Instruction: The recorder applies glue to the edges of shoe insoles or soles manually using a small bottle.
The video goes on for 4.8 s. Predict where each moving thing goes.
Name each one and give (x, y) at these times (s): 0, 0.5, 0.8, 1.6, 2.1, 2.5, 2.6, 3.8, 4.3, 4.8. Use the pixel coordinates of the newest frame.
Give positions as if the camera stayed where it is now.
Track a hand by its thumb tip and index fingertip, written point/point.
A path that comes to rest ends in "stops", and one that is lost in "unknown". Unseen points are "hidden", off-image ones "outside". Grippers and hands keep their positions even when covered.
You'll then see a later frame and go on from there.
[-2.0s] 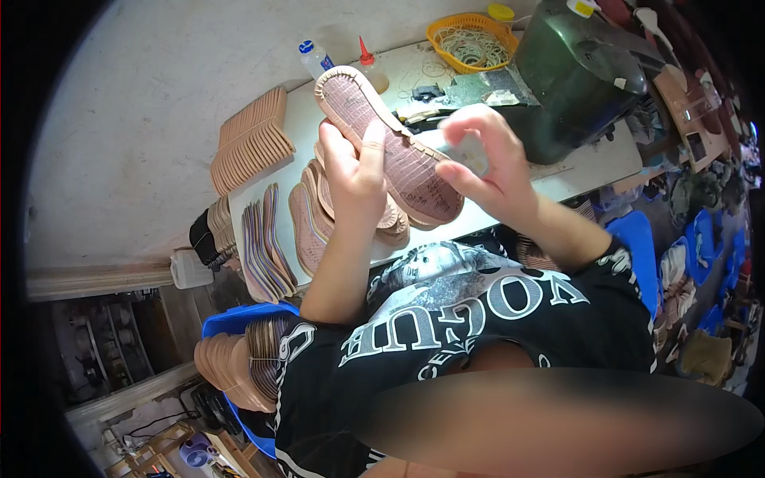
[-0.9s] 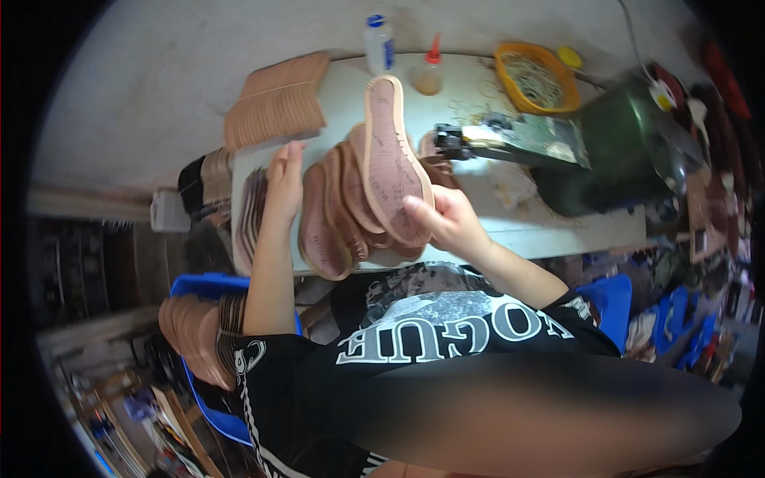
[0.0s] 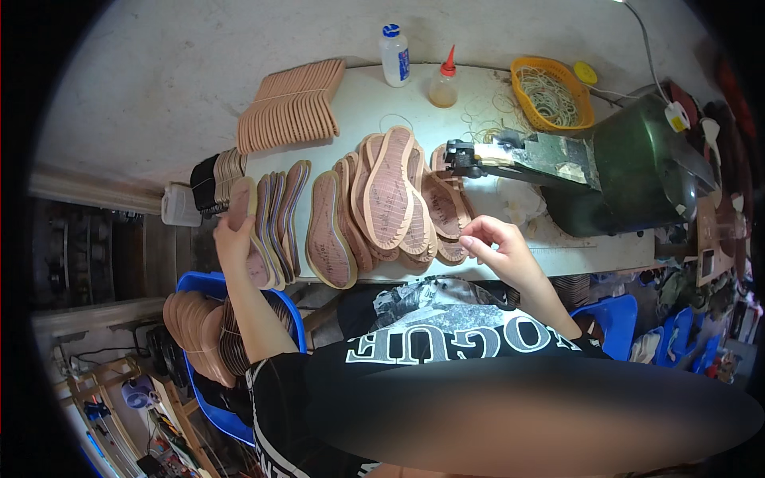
pink insole with tan edging: (246, 229) (454, 159) (482, 174) (478, 171) (483, 157) (475, 146) (474, 145) (490, 201) (495, 180) (490, 151)
left hand: (256, 219)/(238, 218) (456, 172)/(435, 141) (482, 166)/(470, 159) (479, 129)/(463, 125) (484, 114)/(463, 116) (476, 150)/(482, 127) (471, 151)/(473, 129) (492, 163)/(468, 192) (477, 148)/(460, 161) (472, 113)/(450, 131)
right hand: (463, 242)/(466, 242) (505, 194)/(458, 179) (465, 207)/(452, 198) (485, 209)/(465, 199) (483, 206)/(462, 205) (483, 174)/(460, 174) (484, 170)/(461, 171) (486, 206)/(470, 210) (494, 222)/(478, 219) (482, 193)/(460, 196)

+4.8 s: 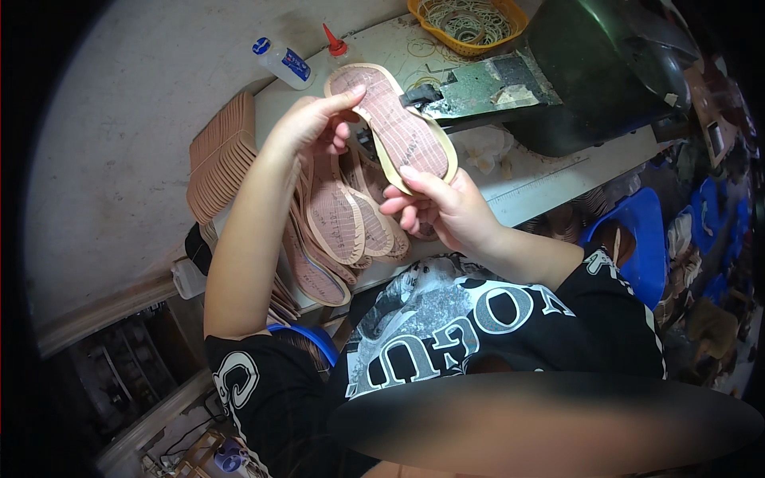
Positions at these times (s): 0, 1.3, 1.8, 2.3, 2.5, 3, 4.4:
pink insole with tan edging: (391, 125) (354, 177) (368, 194) (431, 169) (420, 155) (364, 227) (341, 258)
left hand: (365, 87)/(355, 117) (376, 130)/(367, 145) (378, 127)/(382, 145) (380, 120)/(374, 148) (371, 106)/(362, 135) (349, 179)/(330, 136) (426, 275)/(350, 222)
right hand: (407, 174)/(389, 185) (409, 121)/(385, 134) (402, 118)/(386, 133) (458, 194)/(438, 195) (451, 161)/(427, 163) (398, 277)/(382, 262) (431, 254)/(407, 228)

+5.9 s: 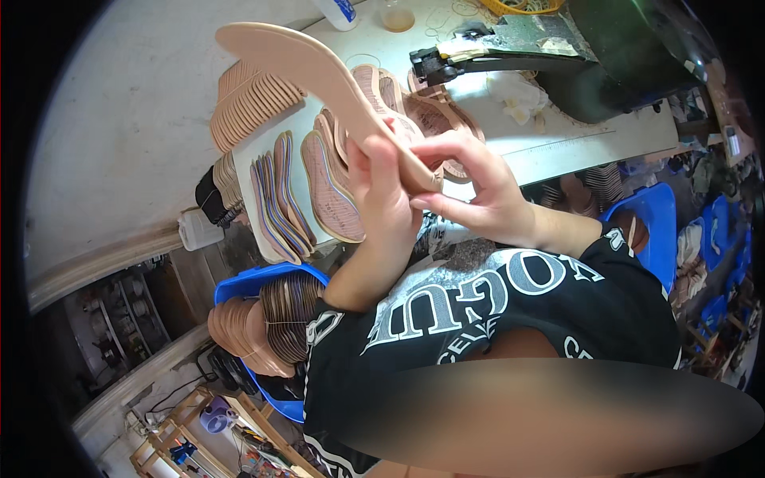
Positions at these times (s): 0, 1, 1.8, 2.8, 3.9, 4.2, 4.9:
pink insole with tan edging: (335, 96) (367, 80) (363, 83) (368, 87) (350, 99) (341, 105) (324, 108)
left hand: (352, 157)/(383, 119) (371, 117)/(402, 133) (363, 115)/(390, 117) (360, 113)/(394, 112) (386, 132)/(394, 109) (378, 139)/(382, 114) (359, 139)/(373, 124)
right hand: (428, 198)/(417, 147) (433, 165)/(415, 138) (429, 164)/(413, 128) (433, 165)/(424, 145) (446, 152)/(436, 118) (444, 149)/(439, 110) (439, 161)/(430, 128)

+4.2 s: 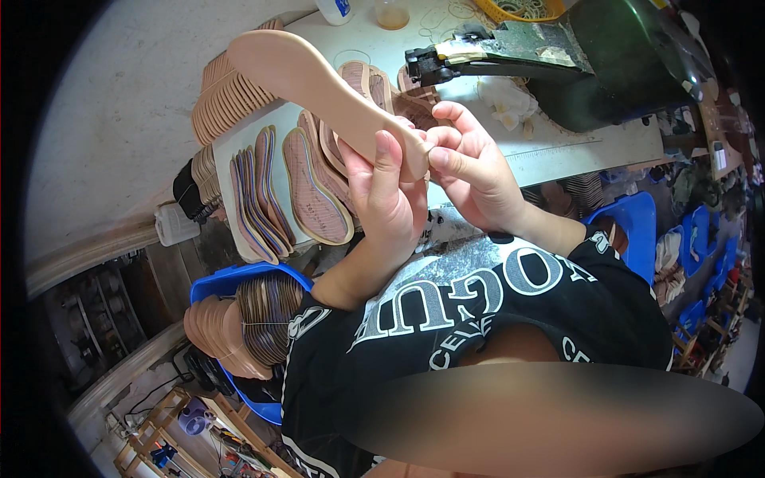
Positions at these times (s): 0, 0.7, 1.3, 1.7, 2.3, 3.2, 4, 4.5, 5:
pink insole with tan edging: (335, 102) (317, 103) (323, 107) (343, 99) (313, 114) (280, 184) (283, 173) (309, 176) (320, 173)
white glue bottle with blue cap: (333, 10) (333, 10) (333, 10) (333, 10) (333, 10) (333, 10) (258, 62) (286, 70) (297, 62)
left hand: (372, 140)/(377, 114) (352, 138)/(367, 124) (362, 142)/(366, 119) (370, 136)/(381, 118) (382, 132)/(289, 90) (260, 165)/(273, 145) (237, 165)/(281, 136) (257, 156)/(312, 141) (263, 149)/(317, 136)
right hand: (439, 154)/(434, 114) (435, 167)/(425, 132) (429, 157)/(429, 129) (433, 162)/(421, 129) (331, 102)/(304, 98) (319, 47)/(355, 28) (295, 64)/(255, 43) (336, 58)/(279, 55) (345, 48)/(290, 46)

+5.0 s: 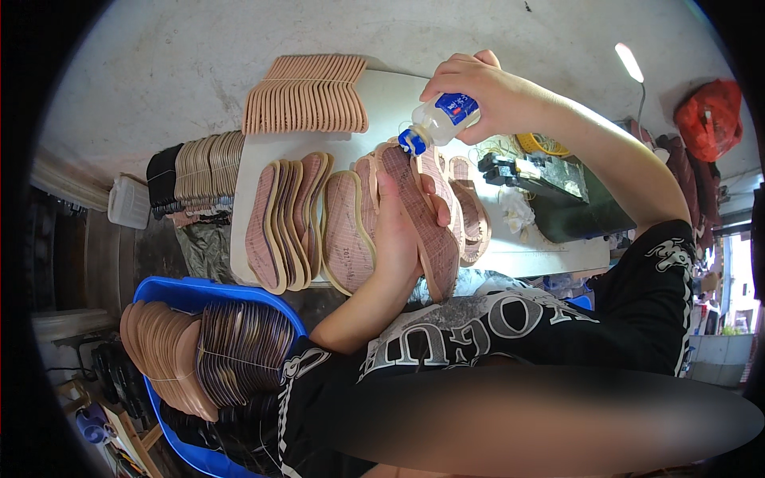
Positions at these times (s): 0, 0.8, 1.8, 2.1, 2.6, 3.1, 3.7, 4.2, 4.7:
pink insole with tan edging: (421, 219) (421, 215) (421, 216) (401, 215) (371, 202) (427, 208) (485, 241) (499, 232) (485, 204)
white glue bottle with blue cap: (440, 121) (438, 120) (439, 119) (423, 86) (433, 64) stops
left hand: (373, 173)/(429, 188) (371, 167)/(427, 183) (368, 170)/(427, 180) (347, 173)/(411, 181) (310, 179)/(360, 161) (373, 172)/(422, 149) (455, 209)/(484, 175) (479, 212)/(499, 187) (482, 176)/(478, 161)
right hand: (467, 131)/(431, 102) (466, 132)/(432, 101) (460, 136)/(427, 99) (424, 95)/(425, 69) (421, 62)/(442, 65) (441, 169)/(411, 120) (500, 217)/(497, 167) (514, 244)/(519, 197) (517, 251)/(528, 210)

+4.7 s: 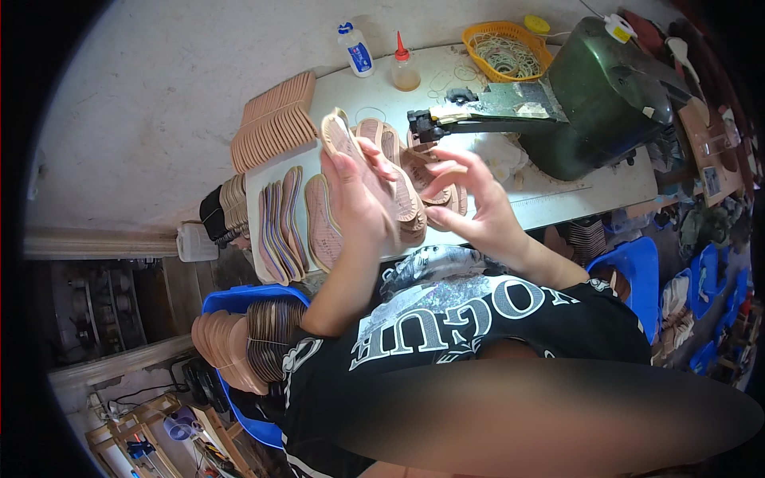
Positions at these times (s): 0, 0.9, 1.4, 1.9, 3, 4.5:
pink insole with tan edging: (371, 177) (358, 158) (347, 151) (357, 144) (360, 169) (362, 175)
left hand: (335, 159)/(360, 137) (365, 199)/(349, 154) (347, 152)/(365, 137) (359, 149)/(384, 143) (349, 181)/(386, 149) (341, 176)/(387, 154)
right hand: (437, 212)/(432, 162) (420, 203)/(414, 182) (407, 230)/(414, 210) (408, 212)/(414, 211) (412, 228)/(406, 164) (427, 237)/(432, 226)

